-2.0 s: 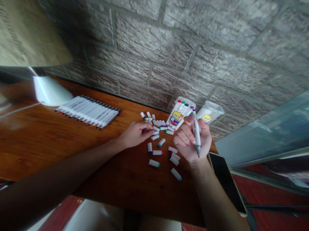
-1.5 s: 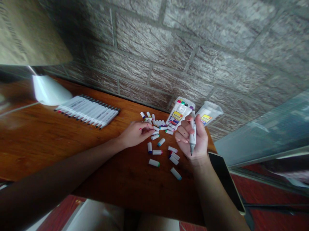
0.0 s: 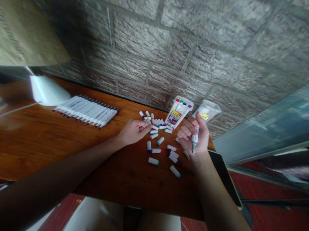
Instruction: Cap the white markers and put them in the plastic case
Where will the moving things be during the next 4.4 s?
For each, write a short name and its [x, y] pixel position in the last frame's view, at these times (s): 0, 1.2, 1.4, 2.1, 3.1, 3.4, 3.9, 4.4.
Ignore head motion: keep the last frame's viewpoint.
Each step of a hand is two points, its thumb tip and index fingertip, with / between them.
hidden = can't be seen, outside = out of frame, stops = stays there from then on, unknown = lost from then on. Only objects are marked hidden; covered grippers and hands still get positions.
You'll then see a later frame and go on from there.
white marker with dark red tip: [195, 135] [219, 132] [179, 132] [157, 134] [145, 113] stops
white cap with red end: [174, 154] [174, 154] [174, 154] [174, 154] [174, 154] [168, 158] [162, 152] [162, 134]
left hand: [152, 126]/[139, 132] [153, 126]/[145, 131] [156, 128]/[149, 134] [159, 133]/[161, 134] [148, 112]/[145, 114] [148, 113]/[148, 115] [147, 113]/[145, 118] [144, 110]/[148, 115]
right hand: [197, 113]/[198, 128] [222, 109]/[216, 122] [178, 116]/[175, 127] [163, 132]/[159, 127] [169, 146]/[170, 148] [165, 162]/[168, 161] [160, 152]/[160, 151] [161, 134]/[159, 130]

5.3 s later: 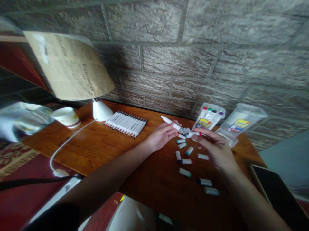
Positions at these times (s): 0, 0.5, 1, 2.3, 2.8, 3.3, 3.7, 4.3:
white marker with dark red tip: [174, 125] [174, 124] [174, 124] [181, 132] [183, 133] [185, 134] [194, 133] [198, 134]
white cap with red end: [195, 133] [199, 133] [189, 139] [192, 150] [195, 150] [199, 149] hidden hidden
left hand: [176, 125]/[178, 122] [177, 124]/[177, 121] [179, 127]/[179, 123] [185, 137]/[189, 130] [187, 137]/[192, 135] [190, 141]/[192, 137] [184, 129]/[184, 136] [180, 126]/[179, 133]
right hand: [194, 137]/[194, 130] [196, 135]/[195, 131] [188, 144]/[187, 135] [188, 141]/[182, 137] [191, 136]/[184, 143] [191, 136]/[185, 142] [198, 131]/[189, 140] [200, 129]/[194, 140]

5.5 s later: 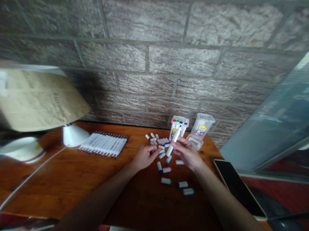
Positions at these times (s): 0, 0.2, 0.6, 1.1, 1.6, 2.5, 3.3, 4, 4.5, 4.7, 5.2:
white marker with dark red tip: [174, 140] [187, 122] [195, 104] [183, 113] [180, 117] [180, 118] hidden hidden hidden hidden hidden
white cap with red end: [169, 152] [177, 134] [185, 114] hidden hidden hidden hidden hidden hidden hidden hidden
left hand: [161, 150]/[157, 157] [159, 147]/[153, 154] [157, 145]/[152, 152] [157, 145]/[151, 152] [157, 145]/[150, 152] [158, 145]/[150, 153] [158, 146]/[150, 153] [158, 146]/[150, 153] [158, 146]/[150, 153] [157, 145]/[150, 152] [158, 146]/[153, 151]
right hand: [171, 144]/[172, 143] [184, 125]/[187, 121] [193, 103]/[194, 102] [183, 115]/[182, 114] [180, 119]/[179, 119] [180, 119]/[178, 119] [183, 120]/[177, 122] [186, 117]/[183, 118] [182, 110]/[184, 120] [177, 113]/[182, 123] [171, 143]/[176, 152]

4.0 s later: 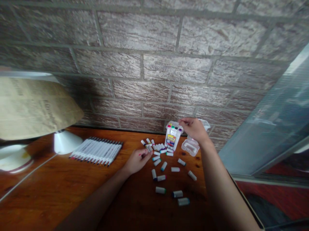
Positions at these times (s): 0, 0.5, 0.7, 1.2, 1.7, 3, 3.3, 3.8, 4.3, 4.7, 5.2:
white marker with green tip: [115, 154] [115, 154] [115, 154] [115, 154] [115, 154] [115, 154] [115, 154] [130, 152] [135, 151] [143, 153] [151, 161]
left hand: [153, 153]/[145, 160] [153, 153]/[144, 160] [152, 152]/[144, 159] [152, 152]/[148, 158] [153, 153]/[145, 160] [147, 150]/[147, 152] [142, 150]/[138, 144] [138, 150]/[136, 141] [139, 152]/[137, 153] [146, 154]/[146, 153] [155, 164]/[154, 160]
right hand: [180, 122]/[177, 124] [175, 117]/[178, 127] [170, 120]/[176, 130] [166, 150]/[170, 159] [166, 150]/[170, 158] [161, 156]/[168, 164] [161, 157]/[167, 165] [163, 154]/[168, 163] [161, 159]/[161, 159] [157, 165]/[159, 161] [157, 166]/[160, 164]

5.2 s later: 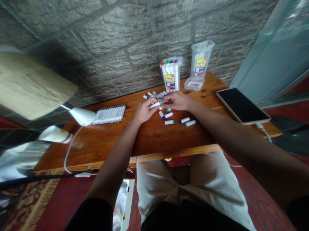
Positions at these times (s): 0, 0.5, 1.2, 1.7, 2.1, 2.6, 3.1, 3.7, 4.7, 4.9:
white marker with green tip: [154, 105] [155, 105] [155, 105] [153, 104] [150, 103] [152, 106] [152, 107] [150, 107] [146, 102] [145, 101]
white cap with green end: hidden hidden [164, 100] [164, 99] [166, 97] [167, 95] [167, 99] [164, 97] [159, 102] [160, 103]
left hand: [160, 107]/[158, 105] [160, 106]/[159, 105] [160, 107]/[159, 105] [157, 105]/[158, 102] [153, 103]/[153, 104] [158, 106]/[156, 108] [157, 107]/[156, 109] [156, 107]/[156, 109] [151, 101]/[151, 101] [151, 100]/[149, 99]
right hand: [162, 108]/[165, 107] [163, 107]/[164, 106] [163, 105]/[165, 106] [165, 104]/[164, 102] [165, 99]/[164, 97] [166, 97]/[163, 96] [162, 101]/[165, 102] [161, 98]/[164, 103] [162, 105]/[159, 102] [162, 105]/[159, 102]

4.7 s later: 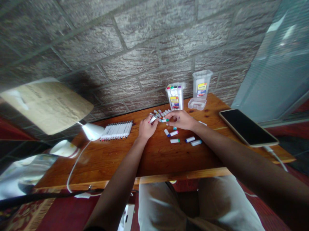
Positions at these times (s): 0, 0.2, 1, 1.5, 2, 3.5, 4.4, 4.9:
white marker with green tip: [152, 120] [152, 119] [152, 118] [154, 120] [154, 121] [157, 113] stops
left hand: [157, 119]/[157, 118] [157, 118]/[155, 117] [156, 117]/[156, 118] [157, 120]/[157, 120] [156, 121]/[157, 121] [162, 119]/[166, 114] [161, 115]/[164, 118] [161, 117]/[163, 119]
right hand: [167, 123]/[164, 120] [167, 124]/[165, 120] [167, 126]/[165, 124] [166, 126]/[167, 123] [166, 123]/[165, 120] [162, 123]/[160, 125] [160, 127]/[161, 129] [162, 127]/[162, 129]

